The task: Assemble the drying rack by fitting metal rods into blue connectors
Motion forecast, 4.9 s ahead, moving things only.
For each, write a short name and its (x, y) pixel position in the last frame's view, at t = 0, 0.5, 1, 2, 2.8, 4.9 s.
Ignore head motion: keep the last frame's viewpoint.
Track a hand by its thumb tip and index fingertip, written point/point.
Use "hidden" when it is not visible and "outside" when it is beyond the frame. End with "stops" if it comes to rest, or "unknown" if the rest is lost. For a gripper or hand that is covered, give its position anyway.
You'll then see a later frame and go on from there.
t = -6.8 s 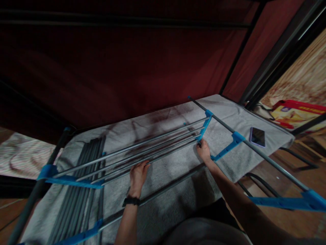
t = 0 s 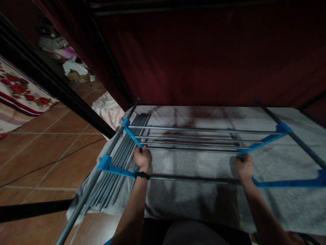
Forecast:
metal drying rack frame with blue connectors: hidden hidden (186, 153) (184, 150) (185, 149) (190, 146)

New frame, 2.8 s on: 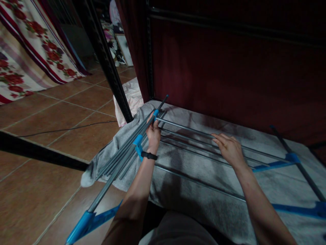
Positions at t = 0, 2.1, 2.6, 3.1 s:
left hand: (157, 119)/(156, 113) (158, 133)/(158, 133) (161, 132)/(162, 131) unknown
right hand: (214, 140)/(210, 136) (247, 170)/(248, 163) (247, 166)/(248, 162) (241, 172)/(246, 166)

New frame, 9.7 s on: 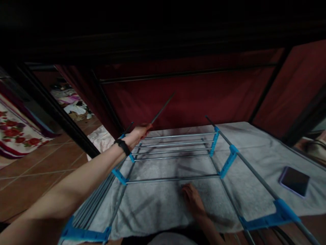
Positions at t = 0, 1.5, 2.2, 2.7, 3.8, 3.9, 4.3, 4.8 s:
silver metal rod: (152, 122) (166, 183) (167, 181) (167, 177) (169, 177) (173, 179) (169, 177) (167, 176)
left hand: (153, 123)/(152, 128) (166, 187)/(168, 184) (166, 184)/(168, 180) (166, 180)/(168, 177) (147, 181)/(149, 179) (137, 182)/(136, 184) (124, 180)/(121, 182) (123, 176)/(125, 180)
right hand: (185, 192)/(181, 192) (206, 175)/(205, 172) (207, 169)/(205, 170) (207, 169)/(206, 171) (200, 177)/(200, 176) (200, 177)/(201, 177) (200, 176)/(201, 177) (191, 178)/(190, 181)

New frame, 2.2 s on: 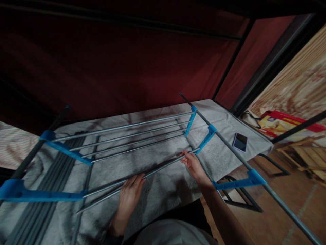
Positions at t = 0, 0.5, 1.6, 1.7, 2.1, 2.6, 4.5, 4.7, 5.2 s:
silver metal rod: (144, 178) (143, 174) (146, 173) (150, 171) (146, 174) (143, 173) (146, 170) stops
left hand: (144, 181)/(145, 175) (143, 176)/(145, 172) (115, 190)/(118, 187) (98, 198)/(98, 200) (70, 206)/(67, 208) (67, 201)/(74, 202) (20, 207)/(62, 195) (20, 210)/(64, 195) (26, 209)/(68, 194)
right hand: (185, 153)/(184, 154) (185, 153)/(184, 154) (179, 161)/(179, 161) (179, 161)/(179, 161) (179, 161)/(179, 161) (171, 167)/(170, 169) (159, 169)/(148, 166) stops

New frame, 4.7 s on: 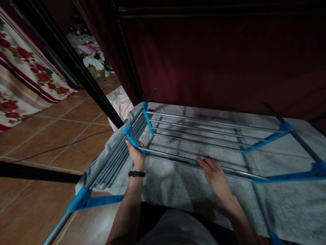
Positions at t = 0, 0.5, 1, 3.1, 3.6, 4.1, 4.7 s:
right hand: (206, 169)/(196, 160) (206, 168)/(196, 160) (206, 167)/(196, 161) (200, 165)/(195, 159) (202, 165)/(201, 164) (202, 165)/(201, 163) (206, 163)/(203, 157)

